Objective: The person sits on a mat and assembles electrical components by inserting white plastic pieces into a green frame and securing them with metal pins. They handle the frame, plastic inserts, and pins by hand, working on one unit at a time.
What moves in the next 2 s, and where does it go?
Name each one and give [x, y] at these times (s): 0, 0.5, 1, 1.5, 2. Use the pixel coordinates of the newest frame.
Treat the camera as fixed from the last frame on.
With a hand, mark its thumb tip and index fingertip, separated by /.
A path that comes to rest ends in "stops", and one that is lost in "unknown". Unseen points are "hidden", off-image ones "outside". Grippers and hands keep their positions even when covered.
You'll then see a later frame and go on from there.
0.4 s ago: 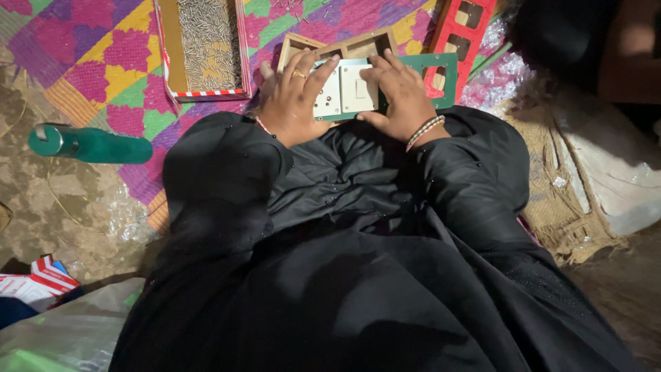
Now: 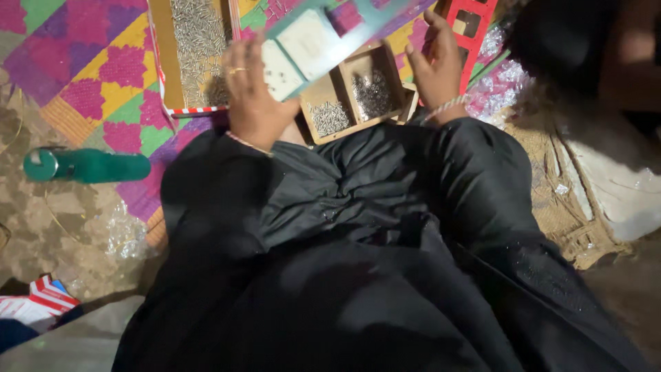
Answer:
green frame with white inserts: [336, 34] outside outside [291, 4] [316, 55]
white plastic switch piece: hidden outside outside [422, 11] [413, 83]
left hand: [293, 95]/[258, 32] [258, 66]/[196, 8] [272, 71]/[213, 11] [273, 77]/[220, 17] [288, 110]/[252, 54]
right hand: [406, 48]/[422, 16] [391, 13]/[390, 15] [382, 7]/[382, 8] [434, 32]/[438, 35] [427, 104]/[431, 103]

